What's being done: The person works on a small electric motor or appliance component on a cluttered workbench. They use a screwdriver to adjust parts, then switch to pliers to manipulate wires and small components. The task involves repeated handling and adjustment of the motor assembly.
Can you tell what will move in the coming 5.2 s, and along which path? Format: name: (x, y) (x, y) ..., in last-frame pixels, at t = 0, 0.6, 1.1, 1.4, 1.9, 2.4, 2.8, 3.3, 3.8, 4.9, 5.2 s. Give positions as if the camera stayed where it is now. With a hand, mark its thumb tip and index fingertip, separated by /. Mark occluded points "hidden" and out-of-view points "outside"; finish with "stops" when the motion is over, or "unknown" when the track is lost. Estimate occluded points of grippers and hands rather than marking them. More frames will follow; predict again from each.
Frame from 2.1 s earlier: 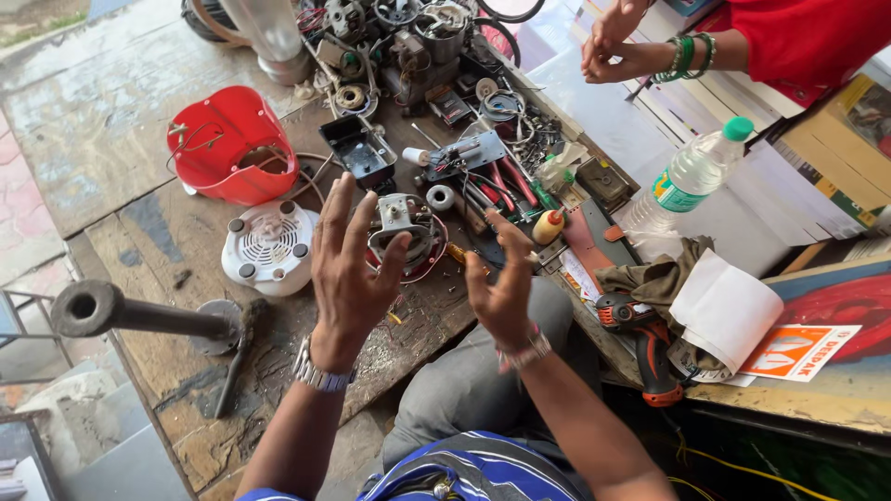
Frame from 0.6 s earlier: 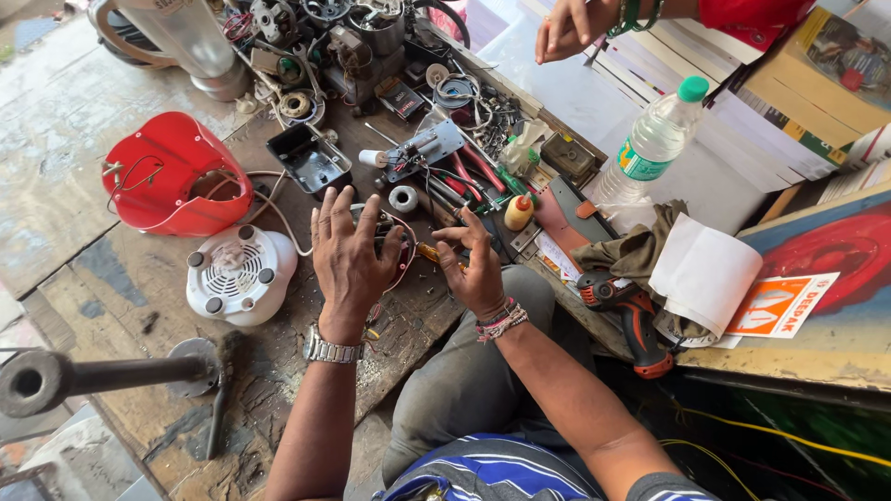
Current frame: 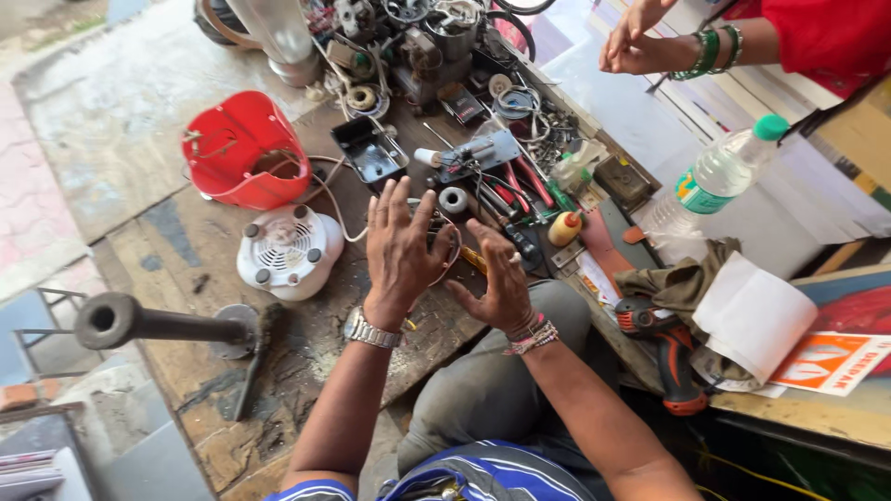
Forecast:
right hand: (454, 278)/(491, 236) (461, 259)/(461, 248) (461, 259)/(460, 250) (464, 261)/(461, 252) (458, 258)/(456, 250) (459, 255)/(456, 245) (469, 255)/(465, 245) (495, 240)/(565, 201) (502, 236)/(569, 205) (477, 246)/(473, 237) (515, 231)/(524, 193)

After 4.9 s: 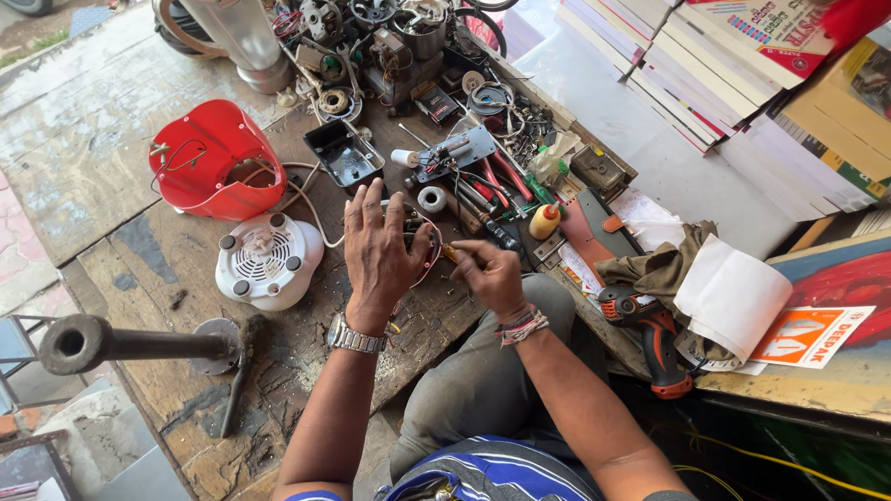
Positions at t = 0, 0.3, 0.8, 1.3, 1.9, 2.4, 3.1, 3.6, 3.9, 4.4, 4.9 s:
left hand: (428, 224)/(396, 192) (429, 225)/(398, 193) (428, 224)/(398, 193) (431, 225)/(401, 195) (427, 217)/(398, 192) (425, 218)/(399, 196) (423, 218)/(399, 195) (413, 235)/(413, 207) (415, 245)/(416, 218) (402, 218)/(391, 201) (392, 233)/(385, 213)
right hand: (457, 253)/(453, 243) (494, 235)/(500, 196) (470, 241)/(493, 202) (483, 238)/(524, 201) (449, 234)/(501, 181) (584, 157)/(677, 142) (700, 147)/(801, 147) (478, 240)/(501, 200) (478, 238)/(490, 205) stops

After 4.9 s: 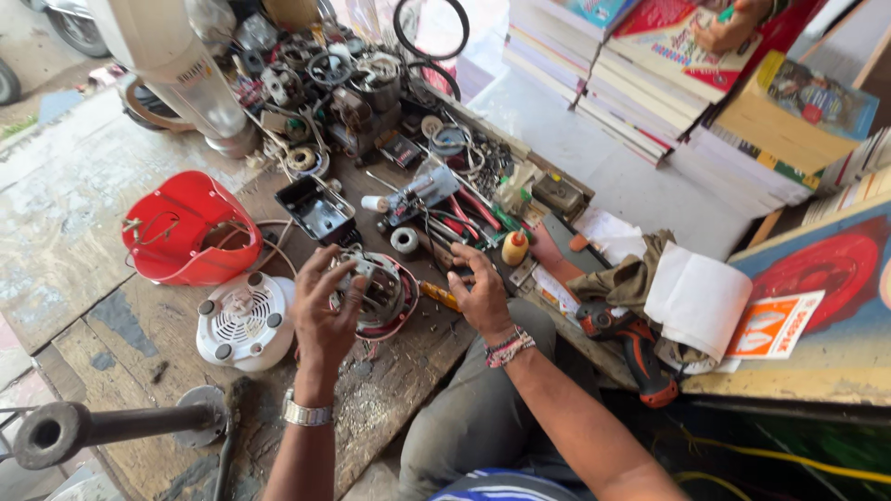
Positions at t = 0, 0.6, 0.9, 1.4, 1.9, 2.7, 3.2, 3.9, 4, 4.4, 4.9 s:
left hand: (362, 281)/(353, 263) (360, 276)/(356, 266) (359, 275)/(355, 268) (359, 276)/(353, 271) (374, 296)/(339, 271) (362, 295)/(342, 257) (357, 305)/(351, 262) (384, 268)/(377, 249) stops
right hand: (451, 273)/(454, 245) (451, 275)/(447, 259) (449, 274)/(447, 259) (449, 275)/(444, 261) (448, 275)/(445, 261) (448, 274)/(445, 259) stops

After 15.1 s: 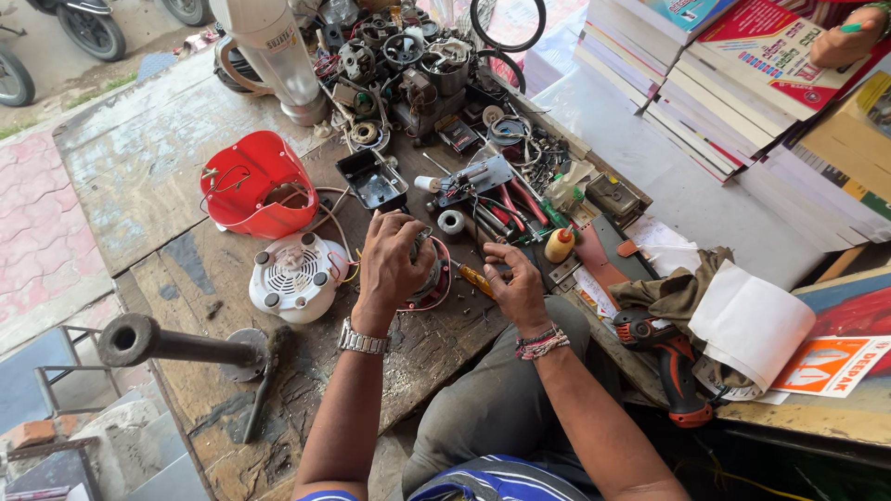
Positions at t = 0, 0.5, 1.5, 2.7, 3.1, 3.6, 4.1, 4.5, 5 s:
right hand: (486, 265)/(486, 246) (486, 266)/(486, 246) (487, 265)/(488, 245) (487, 269)/(488, 247) (486, 267)/(487, 246) (484, 269)/(485, 247) (485, 268)/(486, 248) (483, 264)/(482, 232) (568, 231)/(641, 201)

